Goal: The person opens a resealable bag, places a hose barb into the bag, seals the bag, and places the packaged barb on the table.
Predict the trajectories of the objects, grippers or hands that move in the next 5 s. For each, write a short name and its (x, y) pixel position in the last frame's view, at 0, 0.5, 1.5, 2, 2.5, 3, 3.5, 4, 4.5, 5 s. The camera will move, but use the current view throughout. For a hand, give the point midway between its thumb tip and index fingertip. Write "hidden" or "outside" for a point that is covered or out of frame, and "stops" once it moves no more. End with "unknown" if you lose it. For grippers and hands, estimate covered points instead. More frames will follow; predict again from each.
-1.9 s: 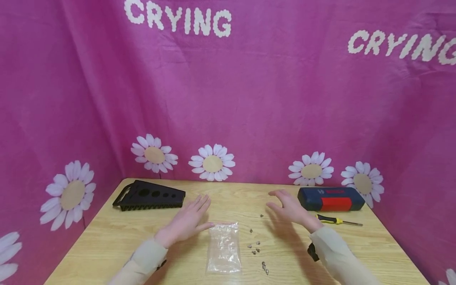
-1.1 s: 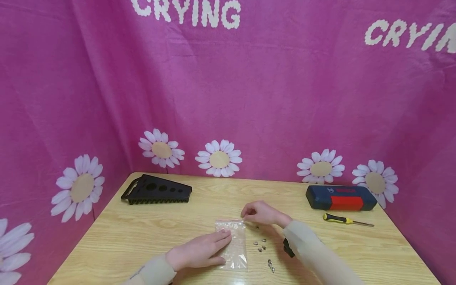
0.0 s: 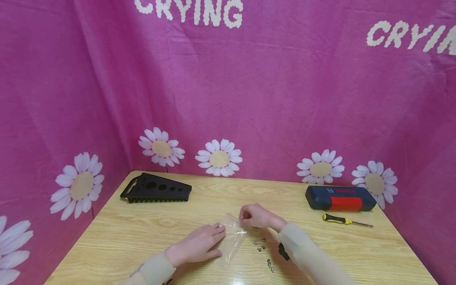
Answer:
left hand: (227, 238) (228, 237) (233, 225) (236, 223) (237, 223) (238, 227) (241, 223) (240, 223) (239, 223) (234, 221)
right hand: (243, 218) (243, 221) (241, 227) (238, 227) (239, 227) (240, 226) (242, 223) (242, 223) (242, 224) (246, 222)

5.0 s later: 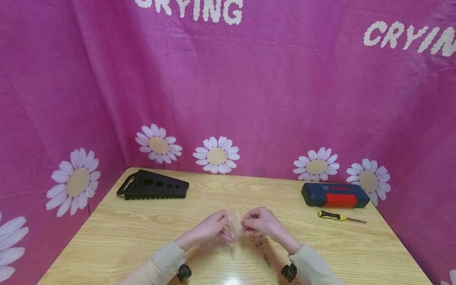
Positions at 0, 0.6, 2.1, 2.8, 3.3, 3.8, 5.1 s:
right hand: (244, 219) (250, 217) (247, 215) (247, 214) (249, 214) (251, 212) (262, 231)

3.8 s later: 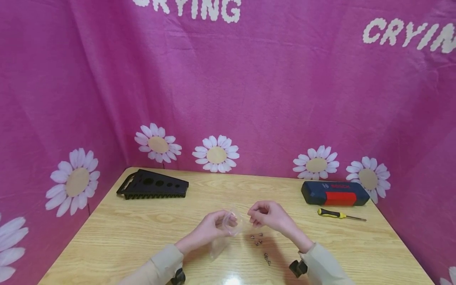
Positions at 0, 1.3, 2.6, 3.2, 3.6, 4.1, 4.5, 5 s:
small metal hose barb: (261, 234) (260, 233) (249, 212) (235, 214) hidden hidden hidden hidden
right hand: (251, 211) (262, 229) (251, 209) (238, 209) (244, 204) (263, 197) (267, 198) (266, 203)

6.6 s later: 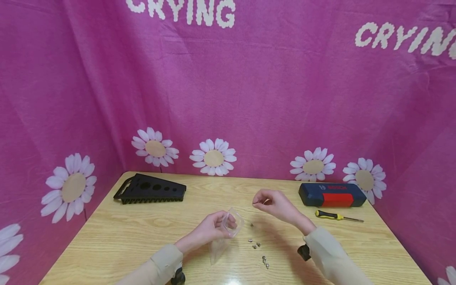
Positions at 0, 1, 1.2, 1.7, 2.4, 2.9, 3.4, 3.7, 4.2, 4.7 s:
small metal hose barb: (253, 206) (238, 210) hidden hidden hidden hidden hidden hidden hidden hidden
small metal hose barb: (252, 226) (252, 226) (252, 226) (252, 226) (251, 225) (251, 225) (253, 219) (250, 212) (238, 211) (232, 214)
right hand: (255, 202) (241, 208) (246, 207) (257, 215) (254, 223) (254, 221) (255, 213) (253, 209) (241, 208) (236, 209)

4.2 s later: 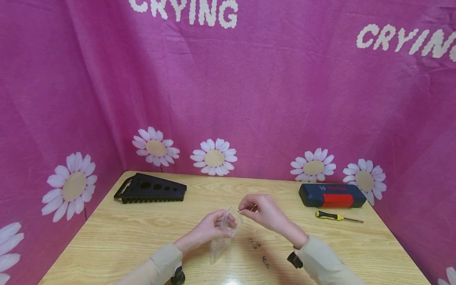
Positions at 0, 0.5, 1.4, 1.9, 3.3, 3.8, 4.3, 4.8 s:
small metal hose barb: (268, 266) (268, 266) (268, 266) (268, 266) (260, 227) (236, 217) hidden hidden
right hand: (242, 208) (237, 209) (267, 240) (269, 258) (262, 224) (241, 214) (241, 213) (258, 224)

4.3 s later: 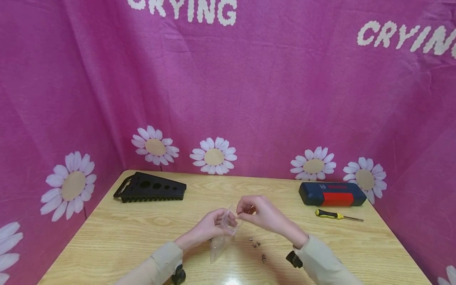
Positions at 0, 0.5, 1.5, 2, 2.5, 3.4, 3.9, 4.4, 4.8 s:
small metal hose barb: (264, 256) (264, 256) (264, 256) (264, 256) (264, 256) (260, 235) (245, 218) (235, 217) hidden
right hand: (240, 212) (258, 223) (265, 251) (265, 250) (265, 250) (262, 230) (248, 215) (239, 212) (252, 213)

